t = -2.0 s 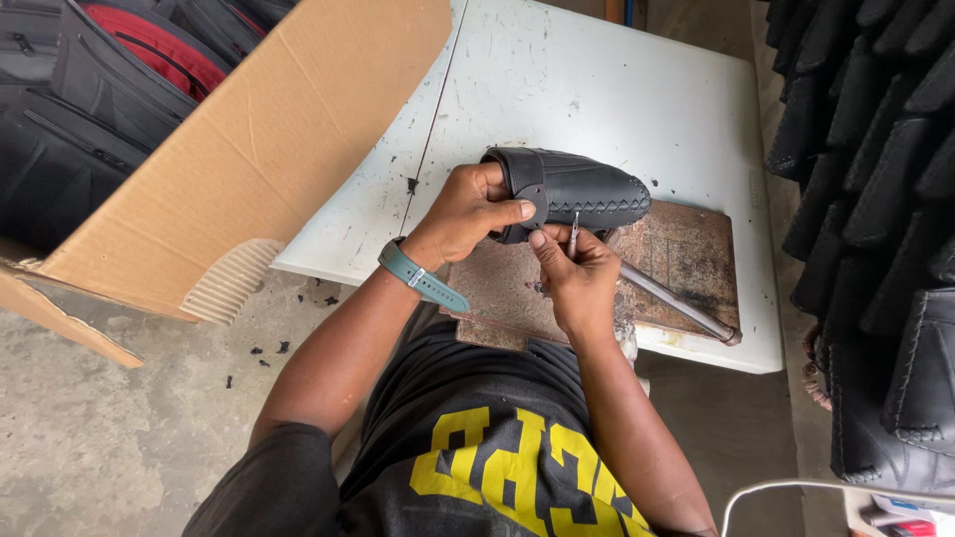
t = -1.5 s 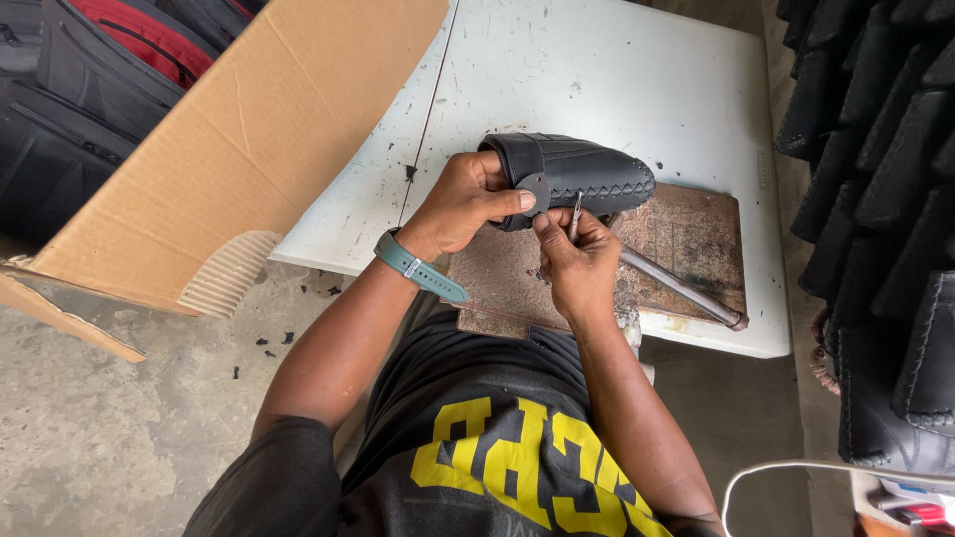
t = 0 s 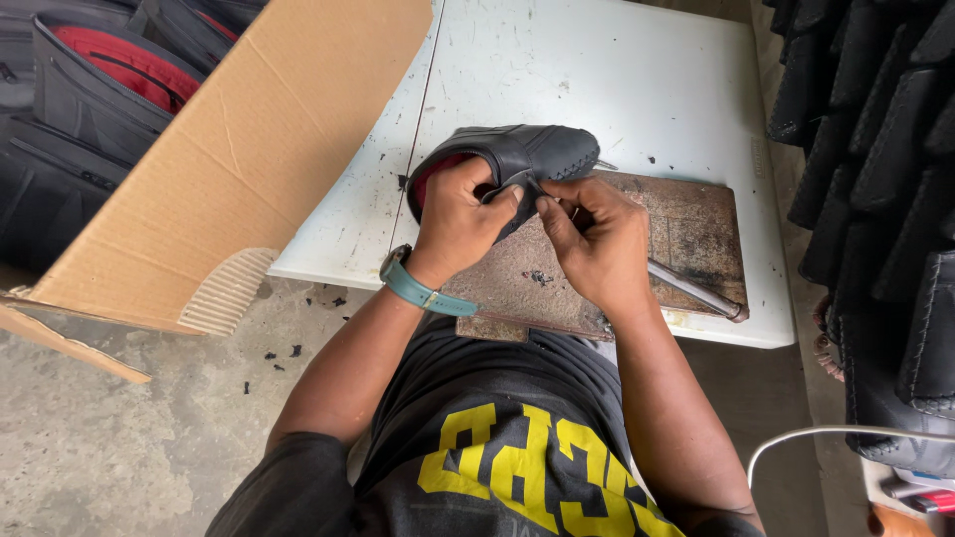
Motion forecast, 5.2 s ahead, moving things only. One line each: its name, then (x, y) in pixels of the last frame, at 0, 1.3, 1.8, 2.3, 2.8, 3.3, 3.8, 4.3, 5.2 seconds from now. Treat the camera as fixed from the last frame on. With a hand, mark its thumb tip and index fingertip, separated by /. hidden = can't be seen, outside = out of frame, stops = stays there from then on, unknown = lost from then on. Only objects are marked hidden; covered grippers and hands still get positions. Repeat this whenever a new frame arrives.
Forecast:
black leather pouch with red lining: (504, 167) (472, 153) (513, 154) (510, 161) (501, 101) (527, 165) (520, 165) (523, 162) (513, 163)
small black leather template: (521, 191) (494, 190) (502, 189) (517, 201) (511, 164) (494, 221) (430, 139) stops
thin metal hole punch: hidden hidden hidden hidden hidden hidden hidden (656, 151) (388, 190)
left hand: (519, 191)/(520, 174) (516, 189)/(510, 183) (518, 191)/(514, 173) (541, 200)/(530, 202) (523, 171)/(523, 156) (502, 224)/(485, 218) (437, 121)/(420, 127) (501, 182)/(468, 140) (418, 170)/(384, 167)
right hand: (543, 203)/(547, 192) (533, 225)/(530, 186) (538, 225)/(541, 208) (551, 233)/(554, 236) (567, 253)/(557, 226) (553, 247)/(582, 190) (571, 239)/(589, 207) (659, 172)/(653, 159) (557, 239)/(562, 170)

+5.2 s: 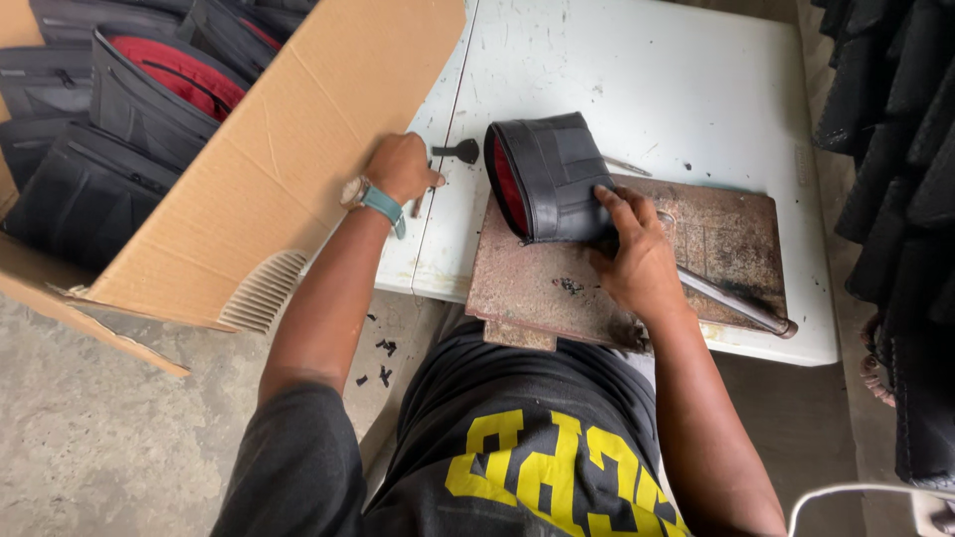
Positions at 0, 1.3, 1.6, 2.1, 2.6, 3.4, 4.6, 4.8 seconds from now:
black leather pouch with red lining: (549, 179) (408, 415) (424, 395) (426, 385) (435, 369) (446, 355) (464, 304) (472, 304)
worn reddish punching board: (560, 268) (570, 256) (585, 269) (583, 259) stops
left hand: (453, 183)/(419, 179) (441, 389)/(470, 382) (451, 376)/(476, 369) (454, 357)/(475, 346) (454, 341)/(444, 316) (468, 324)/(468, 310) (510, 272)/(497, 250) (506, 277)/(497, 252)
right hand: (592, 256)/(600, 187) (489, 215)/(521, 160) (492, 237)/(523, 178) (496, 250)/(512, 222) (480, 362)/(502, 359) (508, 356)/(515, 339) (482, 318)/(512, 256) (464, 344)/(463, 303)

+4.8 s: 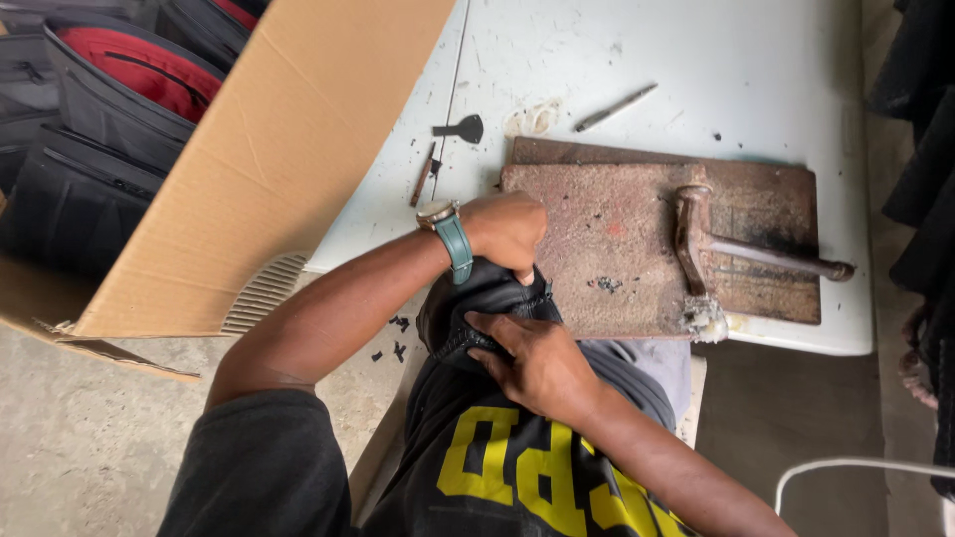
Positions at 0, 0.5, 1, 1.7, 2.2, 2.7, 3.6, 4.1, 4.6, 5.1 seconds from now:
black leather pouch with red lining: (485, 313) (475, 315) (482, 324) (478, 336) (485, 344) (497, 347) stops
thin metal hole punch: (422, 175) (426, 165) (412, 219) (484, 236) (509, 258) (516, 262) (537, 288) (537, 291) (516, 279) (514, 262)
metal claw hammer: (742, 249) (742, 249) (742, 249) (742, 249) (742, 249) (733, 250) (860, 286) (870, 310) (716, 289) (706, 289)
left hand: (521, 279)/(510, 252) (427, 194)/(397, 182) (411, 239)/(415, 234) (500, 254)/(503, 255) (520, 282)/(515, 278) (525, 291)/(515, 284) (534, 317)/(527, 307) (533, 322)/(522, 312) (522, 309)/(520, 301) (530, 289)/(509, 284)
right hand: (479, 360)/(476, 317) (474, 370)/(474, 326) (482, 385)/(480, 345) (480, 387)/(480, 348) (483, 396)/(484, 352) (720, 262)/(731, 232) (826, 232)/(831, 227) (804, 247)/(774, 259) (691, 284)/(684, 246) (570, 394)/(535, 339)

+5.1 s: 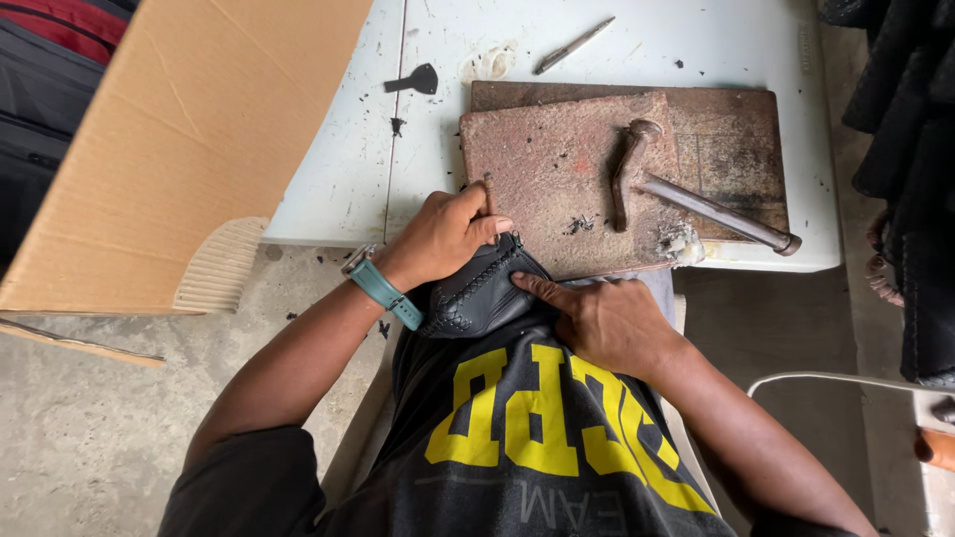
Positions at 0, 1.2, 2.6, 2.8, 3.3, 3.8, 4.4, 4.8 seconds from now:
black leather pouch with red lining: (477, 291) (480, 293) (477, 294) (474, 293) (471, 298) (415, 338) (420, 325) (413, 335)
thin metal hole punch: (489, 204) (520, 235) (516, 256) (510, 254) (497, 226) (389, 6) (398, 24) (400, 43)
metal claw hammer: (683, 198) (806, 130) (717, 182) (696, 194) stops
left hand: (507, 222)/(485, 222) (526, 267)/(511, 258) (521, 285)/(513, 278) (523, 276)/(519, 269) (513, 230)/(492, 243) (409, 15)/(389, 36) (421, 37)/(393, 49) (446, 292)/(428, 268)
right hand: (558, 324)/(518, 274) (745, 159)/(773, 164) (704, 189)/(711, 157) (688, 199)/(686, 162) (506, 300)/(531, 256) (459, 348)/(481, 325) (468, 336)/(490, 320) (479, 297)/(496, 288)

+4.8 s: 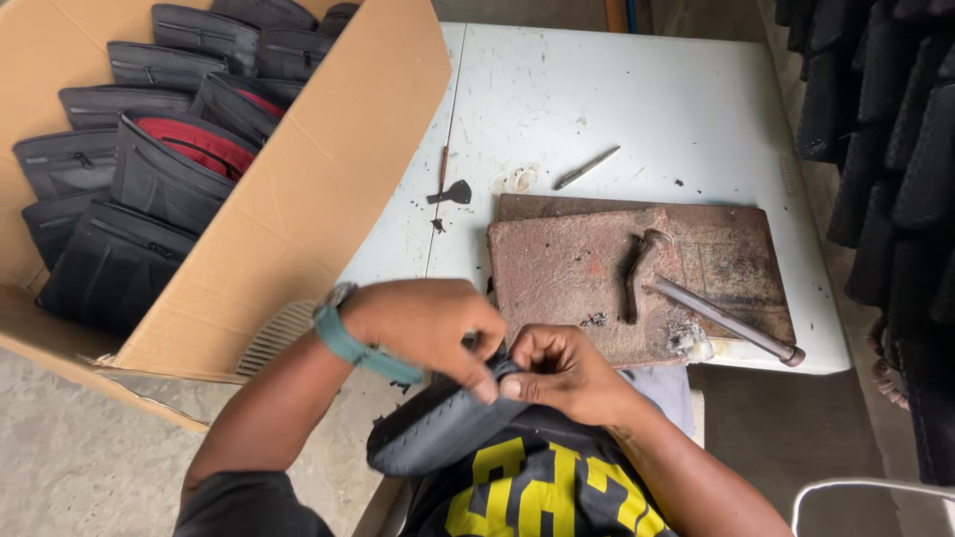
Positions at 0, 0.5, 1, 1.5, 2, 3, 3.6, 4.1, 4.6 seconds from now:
black leather pouch with red lining: (445, 422) (402, 375) (505, 404) (474, 456) (480, 414) (507, 380) (526, 358) (518, 366) (513, 363)
left hand: (478, 382)/(461, 359) (404, 351)/(438, 292) (459, 304)/(486, 249) (494, 441)/(478, 400) (503, 404)/(508, 367) (540, 361)/(497, 323) (537, 325)/(525, 304) (536, 321)/(524, 301) (535, 322)/(517, 302)
right hand: (507, 388)/(523, 381) (518, 407)/(484, 330) (597, 429)/(578, 366) (519, 403)/(534, 390) (529, 421)/(542, 383) (562, 362)/(584, 315) (556, 336)/(563, 290) (559, 344)/(577, 308) (519, 379)/(517, 349)

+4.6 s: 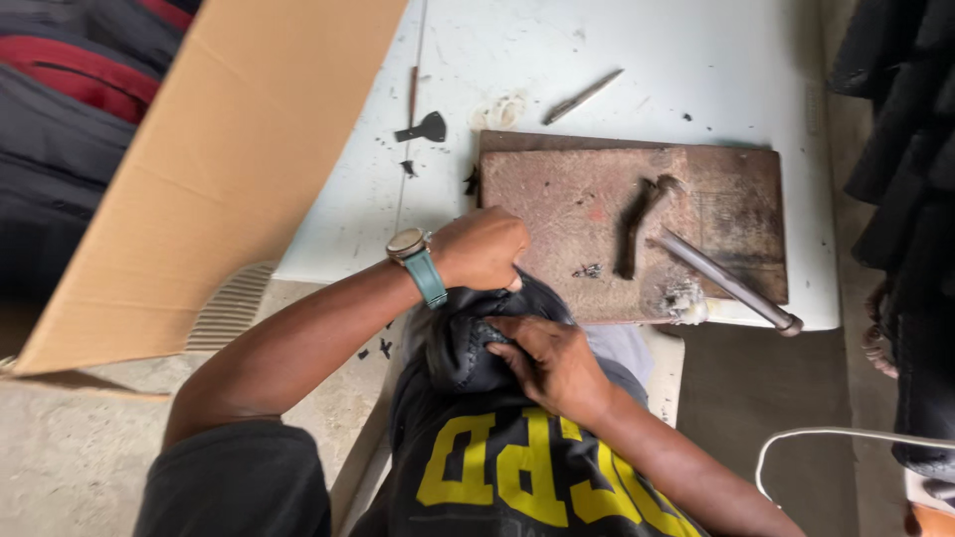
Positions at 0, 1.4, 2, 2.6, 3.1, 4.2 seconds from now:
thin metal hole punch: (413, 95) (497, 265) (493, 246) (498, 258) (517, 274) (509, 282)
left hand: (514, 283)/(495, 262) (509, 290)/(497, 282) (505, 275)/(494, 269) (511, 287)/(498, 277) (516, 299)/(507, 291) (514, 300)/(513, 291)
right hand: (494, 351)/(493, 322) (501, 370)/(509, 342) (506, 369)/(515, 341) (508, 369)/(515, 344) (685, 261)/(705, 243) (683, 274)/(655, 246)

